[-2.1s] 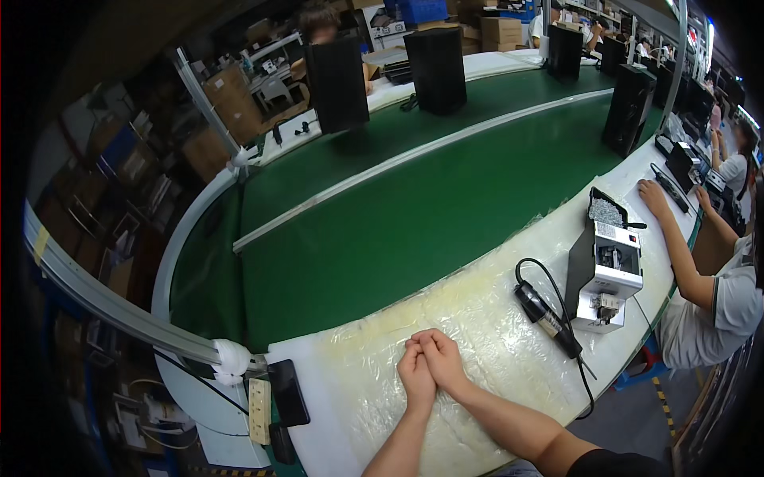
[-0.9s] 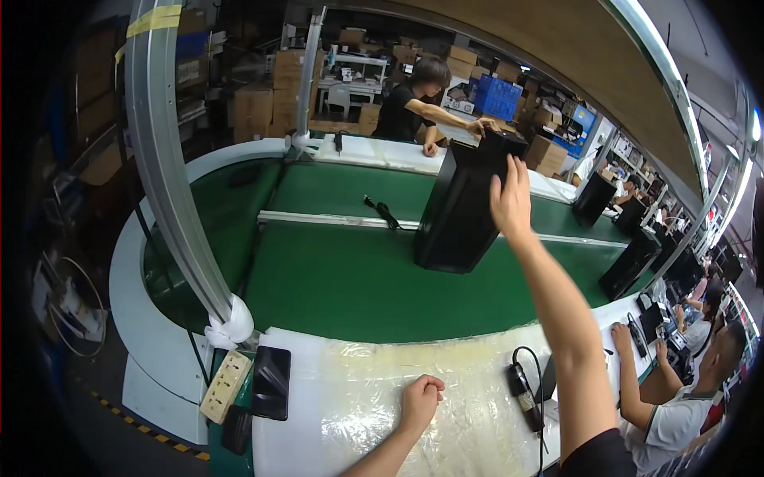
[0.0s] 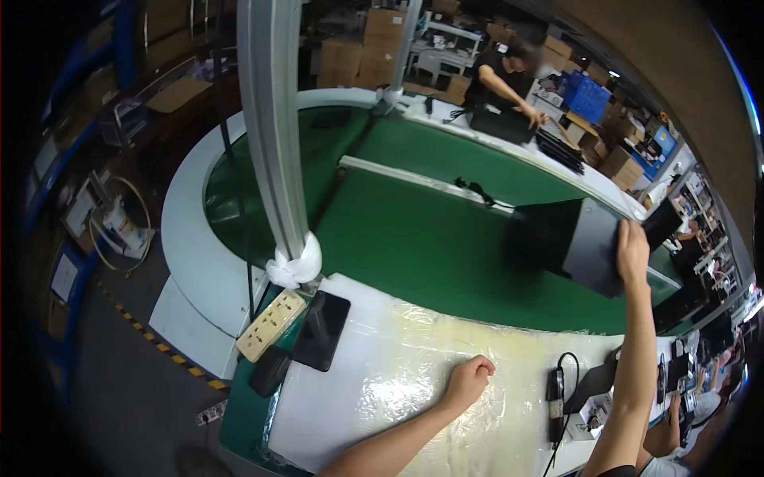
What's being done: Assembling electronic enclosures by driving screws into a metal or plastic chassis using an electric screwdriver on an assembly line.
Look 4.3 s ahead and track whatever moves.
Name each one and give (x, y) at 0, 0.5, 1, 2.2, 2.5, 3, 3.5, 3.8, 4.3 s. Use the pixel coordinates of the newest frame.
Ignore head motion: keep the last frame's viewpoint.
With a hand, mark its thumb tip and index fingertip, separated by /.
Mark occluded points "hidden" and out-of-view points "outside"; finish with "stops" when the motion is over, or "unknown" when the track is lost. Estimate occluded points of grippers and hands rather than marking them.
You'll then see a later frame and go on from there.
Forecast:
black appliance enclosure with power cord: (567, 242) (526, 313) (521, 346) (445, 423) (470, 433) (452, 430) (446, 439) (448, 440) (452, 432)
black corded electric screwdriver: (556, 405) (556, 405) (549, 400) (649, 447) (656, 412) (681, 386) (691, 347) stops
left hand: (481, 369)/(489, 370) (487, 392)/(492, 374) (495, 391)/(479, 399) (404, 344)/(388, 361) (555, 400)/(553, 370) (564, 404)/(550, 379) (564, 403)/(547, 386) (568, 404)/(548, 389) (562, 400)/(547, 378)
right hand: (622, 223)/(624, 225) (523, 364)/(528, 375) (542, 395)/(550, 391) (661, 440)/(667, 432) (659, 402)/(671, 404) (693, 381)/(705, 367) (701, 343)/(709, 324) (675, 344)/(687, 325) (678, 346)/(703, 324)

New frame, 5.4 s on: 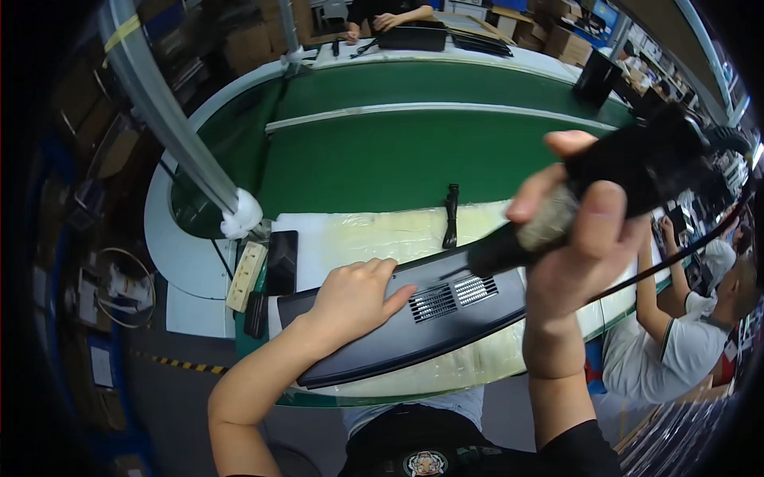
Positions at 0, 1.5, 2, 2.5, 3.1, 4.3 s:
black appliance enclosure with power cord: (403, 316) (405, 313) (365, 301) (474, 267) (497, 258) (492, 257)
black corded electric screwdriver: (579, 194) (647, 254) (627, 257) (719, 153) (686, 68) (680, 78)
left hand: (408, 291)/(390, 271) (274, 261)/(297, 275) (219, 227)/(240, 255) (568, 207)/(529, 164) (594, 213)/(544, 179) (580, 205)/(542, 179)
right hand: (619, 190)/(593, 137) (657, 242)/(666, 213) (616, 248)/(640, 249) (738, 134)/(730, 124) unknown

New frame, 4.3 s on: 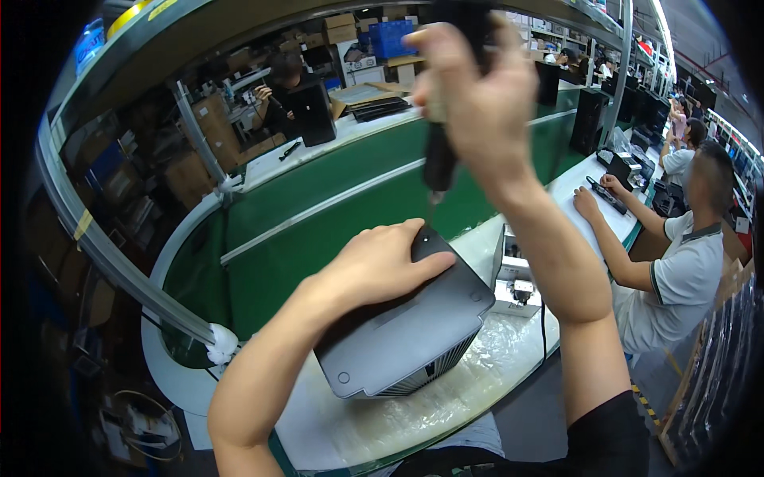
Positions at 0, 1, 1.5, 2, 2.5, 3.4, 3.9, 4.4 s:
black appliance enclosure with power cord: (403, 320) (394, 326) (404, 323) (403, 334) (406, 332) (404, 327) (394, 334) (383, 356)
black corded electric screwdriver: (451, 89) (572, 253) (511, 215) (364, 209) (358, 215) (557, 244) (441, 286) (283, 307)
left hand: (443, 252)/(414, 241) (356, 255)/(356, 280) (392, 314)/(369, 302) (394, 314)/(371, 306) (394, 318)/(372, 306) (332, 384)/(325, 368) (342, 381)/(336, 366) (345, 379)/(340, 367)
right hand: (445, 29)/(441, 26) (563, 243)/(584, 226) (505, 199)/(528, 173) (336, 223)/(369, 172) (333, 230)/(358, 184) (542, 244)/(572, 227) (448, 282)/(468, 205) (266, 324)/(281, 246)

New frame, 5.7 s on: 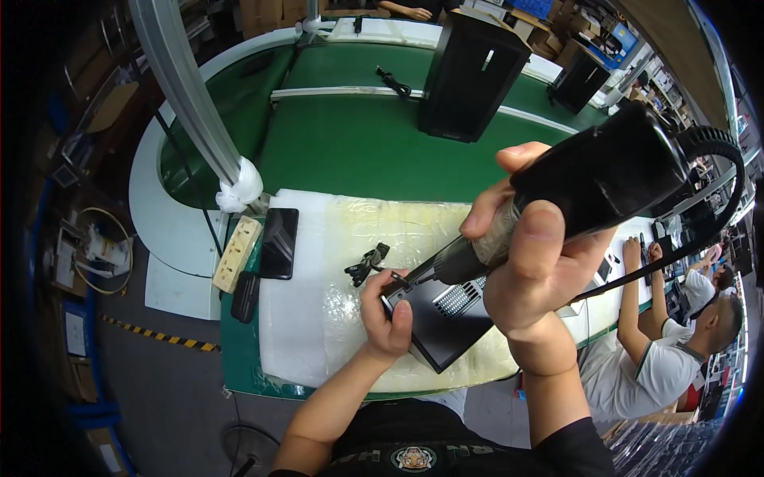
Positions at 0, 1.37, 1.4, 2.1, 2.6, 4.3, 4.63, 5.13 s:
black appliance enclosure with power cord: (460, 298) (469, 277) (477, 272) (485, 262) (470, 283) (439, 213) (421, 169) (471, 91)
black corded electric screwdriver: (555, 203) (631, 226) (647, 242) (622, 287) (587, 242) (541, 314) (517, 304) (521, 302)
left hand: (405, 303)/(387, 271) (399, 302)/(377, 276) (398, 303)/(375, 275) (406, 299)/(387, 262) (419, 297)/(399, 266) (349, 236)/(369, 223) (374, 211)/(383, 188) (439, 67)/(441, 66)
right hand: (551, 209)/(552, 148) (636, 222)/(644, 181) (673, 236)/(667, 197) (621, 279)/(640, 278) (617, 260)/(632, 159) (543, 298)/(553, 283) (508, 300)/(524, 277) (478, 309)/(482, 298)

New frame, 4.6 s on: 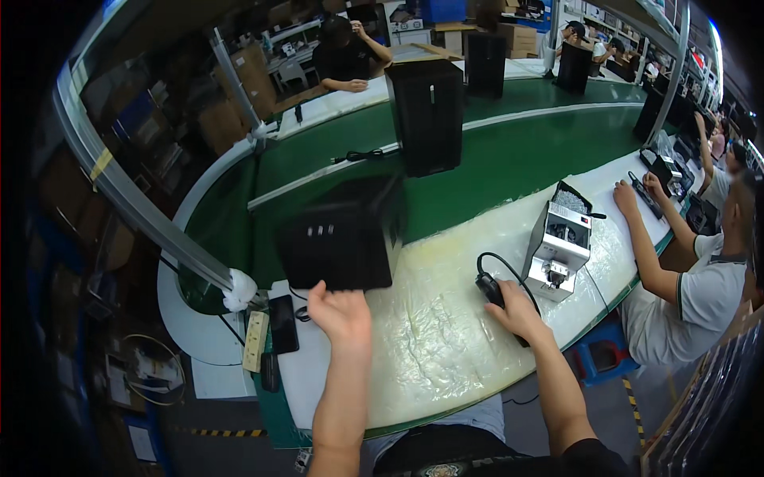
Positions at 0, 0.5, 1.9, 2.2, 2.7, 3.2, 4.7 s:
black appliance enclosure with power cord: (343, 235) (357, 154) (428, 200) stops
left hand: (321, 280)/(327, 259) (329, 146)/(336, 141) (396, 277)/(404, 274) stops
right hand: (493, 308)/(502, 280) (467, 326)/(467, 316) (434, 225)/(406, 242) (519, 231)/(482, 286) (546, 257)/(509, 303) (549, 256)/(516, 300) (541, 256)/(510, 302)

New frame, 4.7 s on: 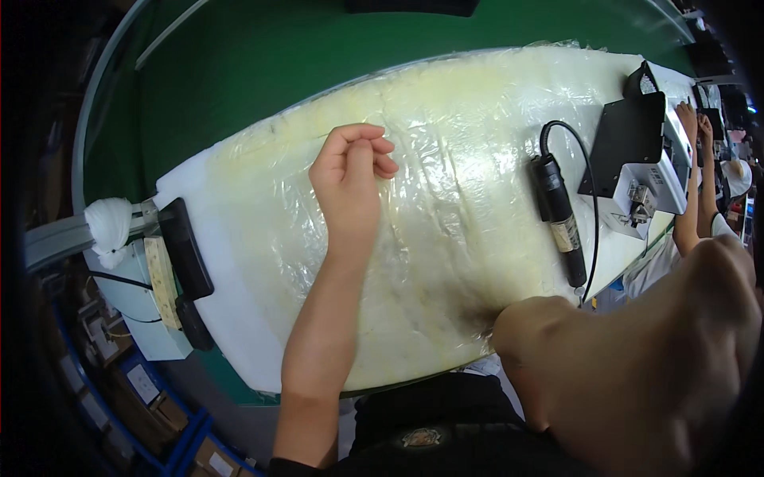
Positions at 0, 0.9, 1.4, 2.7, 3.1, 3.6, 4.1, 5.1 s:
right hand: (741, 327)/(674, 416) (738, 339)/(666, 425) (737, 346)/(658, 430) unknown

